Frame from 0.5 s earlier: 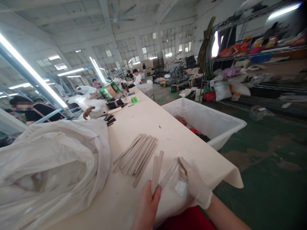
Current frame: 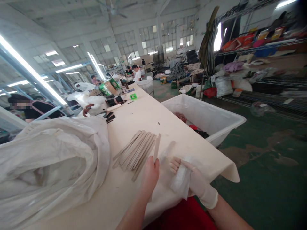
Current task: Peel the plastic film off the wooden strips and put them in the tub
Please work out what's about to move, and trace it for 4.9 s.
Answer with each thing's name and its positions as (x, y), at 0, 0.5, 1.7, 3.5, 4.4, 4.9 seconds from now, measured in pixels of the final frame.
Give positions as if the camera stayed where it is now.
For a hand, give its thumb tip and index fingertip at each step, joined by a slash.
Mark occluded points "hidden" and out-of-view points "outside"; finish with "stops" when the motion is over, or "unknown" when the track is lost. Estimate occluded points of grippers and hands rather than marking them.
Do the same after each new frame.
bunch of clear plastic film sleeves: (178, 182) (179, 184) (182, 175) (184, 181) (180, 183) (179, 177)
flat wooden strip: (157, 149) (171, 161) (165, 179) (164, 152) (161, 154) (161, 154)
flat wooden strip: (155, 153) (169, 164) (154, 182) (156, 159) (156, 164) (167, 182)
left hand: (157, 160)/(158, 164) (171, 176)/(171, 179) (160, 191)/(162, 201) (157, 162)/(159, 167) (159, 169)/(162, 177) (167, 192)/(172, 202)

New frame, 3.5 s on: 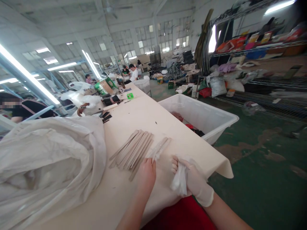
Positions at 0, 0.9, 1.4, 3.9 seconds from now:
flat wooden strip: (153, 157) (153, 162) (164, 179) (158, 157)
left hand: (154, 161)/(156, 165) (157, 167)/(159, 174) (164, 189)/(169, 199) (143, 160)/(144, 159)
right hand: (176, 156)/(175, 157) (169, 161)/(175, 173) (170, 159)/(171, 169) (174, 159)/(172, 156)

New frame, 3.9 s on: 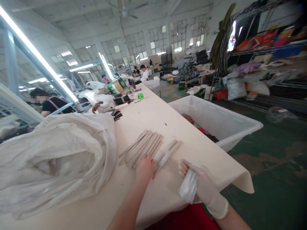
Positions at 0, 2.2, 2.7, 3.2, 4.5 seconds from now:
bunch of clear plastic film sleeves: (189, 185) (178, 186) (180, 187) (184, 190) (190, 186)
flat wooden strip: (153, 151) (165, 159) (167, 160) (183, 167) (172, 170)
left hand: (152, 161)/(153, 160) (166, 174)/(165, 183) (174, 179)/(170, 179) (174, 187)/(171, 180) (170, 187)/(173, 191)
right hand: (185, 163)/(184, 160) (173, 170)/(174, 180) (172, 169)/(174, 178) (176, 172)/(178, 180) (180, 162)/(183, 171)

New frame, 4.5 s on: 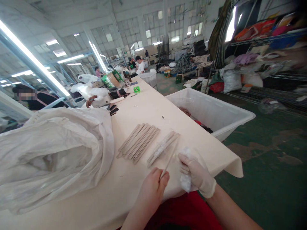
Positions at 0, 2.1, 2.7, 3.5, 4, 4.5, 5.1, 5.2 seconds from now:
bunch of clear plastic film sleeves: (186, 174) hidden (184, 172) (181, 175) (187, 170) (188, 165) (181, 174) (181, 176)
flat wooden strip: (169, 160) (168, 147) (168, 148) (168, 148) (168, 148) hidden hidden hidden
flat wooden strip: hidden hidden hidden hidden (148, 141) (168, 157) (171, 159) (174, 157)
left hand: (167, 176)/(170, 179) (170, 156)/(169, 155) (175, 166)/(175, 162) (173, 168)/(175, 168) (145, 145)/(147, 145) (160, 171)/(160, 175) (162, 171)/(161, 177) (164, 171)/(165, 169)

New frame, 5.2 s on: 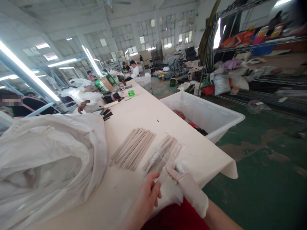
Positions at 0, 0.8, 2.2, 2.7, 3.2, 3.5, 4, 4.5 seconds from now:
bunch of clear plastic film sleeves: (177, 185) (191, 180) (186, 178) (178, 177) (184, 177) (189, 176) (179, 188) (187, 181)
flat wooden strip: (169, 164) (169, 157) (170, 164) hidden hidden hidden hidden hidden
flat wooden strip: hidden hidden (145, 148) (152, 154) (163, 157) (169, 175) (169, 176) (167, 172)
left hand: (160, 180)/(161, 177) (163, 169)/(165, 166) (139, 154)/(141, 153) (156, 167)/(156, 169) (161, 175)/(163, 181) (163, 193)/(168, 201) (165, 188)/(169, 201) (160, 183)/(158, 189)
right hand: (165, 168)/(168, 176) (187, 157)/(185, 158) (178, 159)/(181, 167) (172, 160)/(171, 163) unknown

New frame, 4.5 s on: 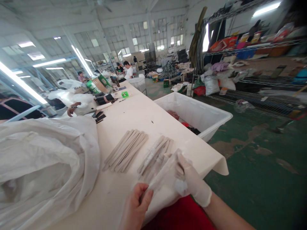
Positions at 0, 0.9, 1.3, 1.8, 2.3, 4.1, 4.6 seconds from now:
bunch of clear plastic film sleeves: (181, 182) (180, 177) (175, 178) (178, 179) (182, 174) (180, 179) (175, 175)
flat wooden strip: (162, 174) (163, 158) (164, 164) (164, 164) (164, 164) hidden hidden
flat wooden strip: hidden hidden hidden (136, 149) (160, 161) (168, 154) (168, 154)
left hand: (155, 186)/(153, 191) (162, 166)/(161, 164) (165, 171)/(163, 172) (136, 155)/(137, 153) (142, 173)/(146, 166) (170, 174)/(169, 172) (161, 169)/(163, 174)
right hand: (169, 163)/(165, 167) (176, 155)/(173, 154) (172, 156)/(167, 156) (173, 156)/(177, 170) (179, 149)/(180, 161) (180, 155)/(175, 153) (168, 165)/(165, 169)

